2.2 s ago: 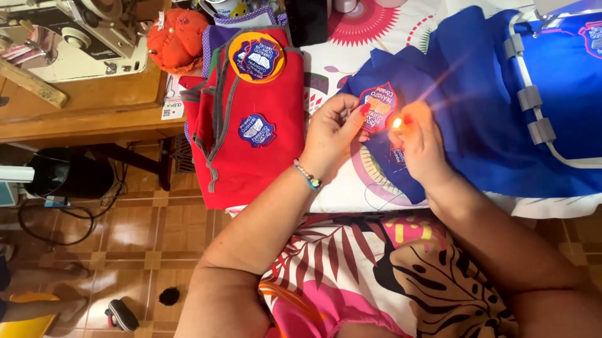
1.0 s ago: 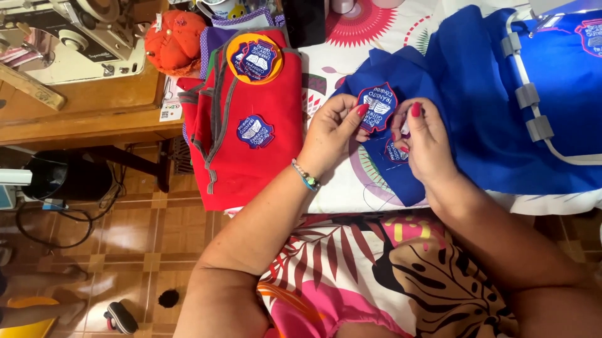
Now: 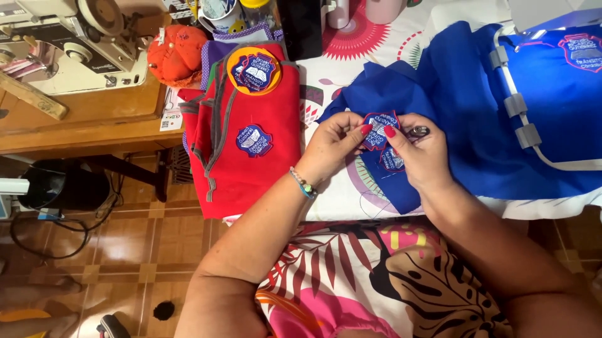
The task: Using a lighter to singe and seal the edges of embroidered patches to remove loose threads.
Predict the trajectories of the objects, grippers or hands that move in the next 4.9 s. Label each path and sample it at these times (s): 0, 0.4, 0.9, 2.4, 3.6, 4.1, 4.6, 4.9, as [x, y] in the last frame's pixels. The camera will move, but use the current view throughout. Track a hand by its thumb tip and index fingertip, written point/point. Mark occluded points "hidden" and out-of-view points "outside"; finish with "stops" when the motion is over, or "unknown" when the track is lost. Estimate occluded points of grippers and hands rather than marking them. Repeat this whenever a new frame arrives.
small dark lighter: [418, 132] [405, 138] [402, 140] [413, 136] [413, 135] [418, 132] [416, 133] [398, 145]
blue embroidered patch with red border: [380, 130] [372, 142] [366, 141] [376, 135] [374, 133] [379, 127] [374, 123] [264, 63]
left hand: [369, 128]/[370, 131] [373, 127]/[375, 125] [372, 127]/[374, 129] [369, 129]/[370, 134] [370, 128]/[369, 126] [366, 123]/[367, 127] [360, 119]/[357, 122] [249, 39]/[243, 63]
right hand: [384, 126]/[389, 121] [373, 135]/[380, 134] [367, 142]/[377, 139] [378, 132]/[387, 133] [384, 129]/[387, 140] [387, 125]/[393, 135] [388, 128]/[394, 133] [372, 144]/[373, 142]

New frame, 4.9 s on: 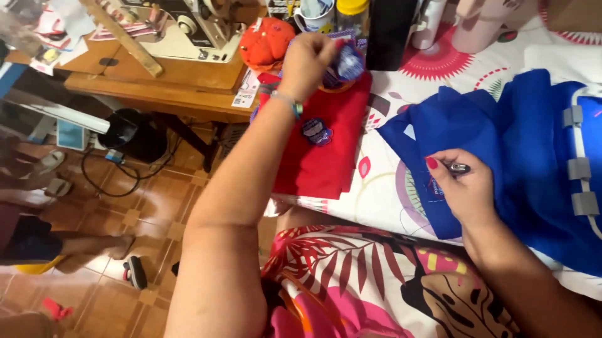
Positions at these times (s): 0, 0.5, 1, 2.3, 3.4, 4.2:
small dark lighter: [457, 168] [456, 169] [488, 153] [435, 110] [450, 113] [423, 115]
blue embroidered patch with red border: [348, 63] [333, 68] stops
blue embroidered patch with red border: [317, 131] [317, 131] [318, 129] [412, 92] [424, 90] [403, 71]
left hand: [341, 40]/[329, 60] [329, 108]/[306, 106] [315, 139]/[316, 119] [400, 89]/[397, 94] [400, 85]/[384, 54] [391, 78]/[388, 73]
right hand: [430, 161]/[432, 160] [429, 160]/[431, 161] [466, 140]/[475, 144] [410, 104]/[417, 110] [428, 100]/[433, 108] [405, 109]/[408, 111]

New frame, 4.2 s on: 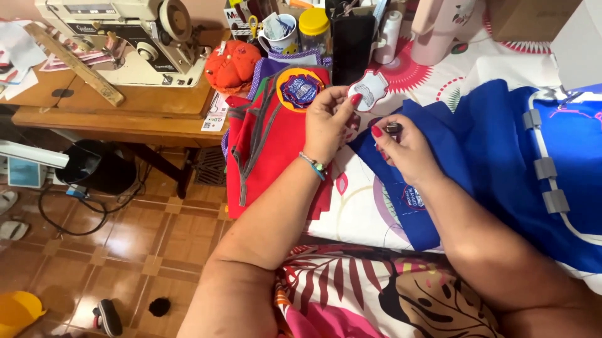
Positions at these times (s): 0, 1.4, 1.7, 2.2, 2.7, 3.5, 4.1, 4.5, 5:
small dark lighter: [392, 131] [386, 140] [387, 138] [408, 129] [410, 119] [428, 116] [427, 120] [437, 115] [423, 120]
blue embroidered patch with red border: [369, 90] [388, 102] [392, 104] [385, 99] [385, 100] [398, 110] [398, 108] [408, 104] [396, 110]
left hand: [358, 98]/[355, 93] [371, 107]/[371, 103] [374, 111]/[374, 106] [370, 104]/[367, 102] [371, 102]/[368, 101] [383, 118]/[383, 112] [384, 124]/[385, 125] [384, 126]/[384, 128] [380, 113]/[382, 112]
right hand: [374, 127]/[377, 128] [391, 125]/[381, 126] [394, 118]/[383, 124] [432, 103]/[412, 109] [393, 114]/[396, 115] [407, 107]/[408, 115] [399, 112]/[405, 120] [411, 103]/[421, 116] [395, 109]/[402, 122]

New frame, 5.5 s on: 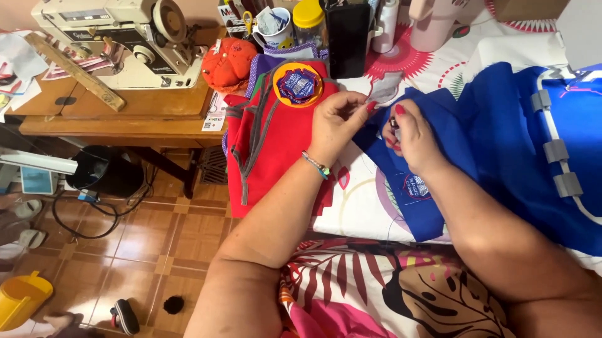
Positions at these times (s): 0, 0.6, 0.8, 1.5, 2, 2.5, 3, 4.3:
small dark lighter: [396, 129] [395, 119] [395, 118] [404, 111] [428, 107] [425, 108] [429, 106] [381, 129]
blue embroidered patch with red border: [385, 88] [389, 90] [392, 91] [379, 82] [388, 91] [386, 99] [386, 101] [377, 95]
right hand: [399, 104]/[391, 119] [404, 105]/[396, 111] [403, 106]/[396, 112] [386, 110]/[391, 112] [399, 101]/[409, 98] [395, 105]/[399, 105] [402, 100]/[415, 99] [388, 117]/[383, 118]

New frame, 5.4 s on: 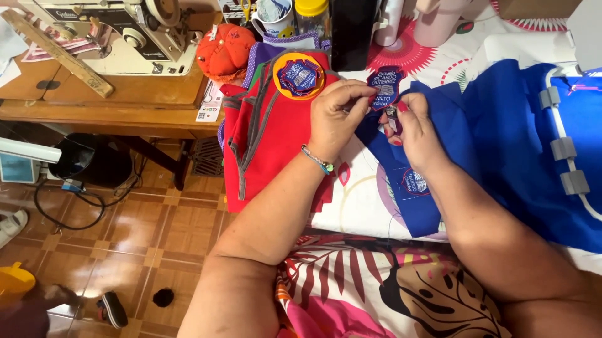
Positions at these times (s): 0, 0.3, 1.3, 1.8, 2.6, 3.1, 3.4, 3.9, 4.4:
small dark lighter: [393, 119] [397, 116] [389, 131] [383, 136] [388, 129] [391, 125] [393, 123] [419, 101] [404, 127]
right hand: [403, 104]/[397, 106] [406, 103]/[401, 105] [392, 112]/[383, 115] [383, 117]/[376, 122] [393, 113]/[389, 112] [397, 110]/[391, 110] [401, 108]/[394, 108] [408, 94]/[407, 98] [405, 98]/[394, 115]

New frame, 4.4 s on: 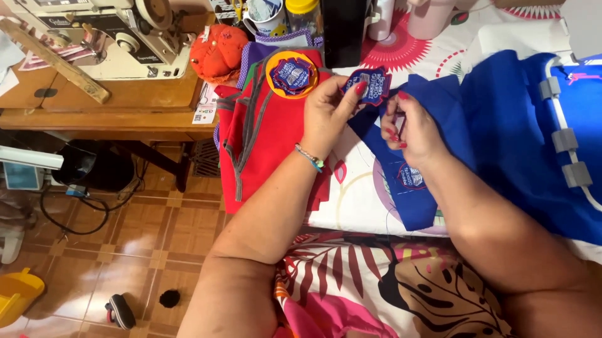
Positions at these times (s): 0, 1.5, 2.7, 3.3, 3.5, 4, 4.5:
small dark lighter: [399, 122] [396, 111] [386, 121] [392, 116] [395, 113] [415, 100] [385, 128]
blue embroidered patch with red border: [368, 86] [370, 90] [370, 93] [370, 95] [372, 98] [379, 102] [363, 93]
left hand: [363, 86]/[361, 85] [364, 87]/[360, 84] [362, 84]/[360, 85] [363, 86]/[361, 87] [365, 89]/[362, 88] [372, 95]/[371, 94] [354, 78]/[354, 78]
right hand: [399, 93]/[388, 110] [411, 88]/[394, 98] [390, 106]/[386, 106] [397, 99]/[394, 101] [400, 96]/[396, 99] [393, 93]/[395, 97] [386, 108]/[380, 112]

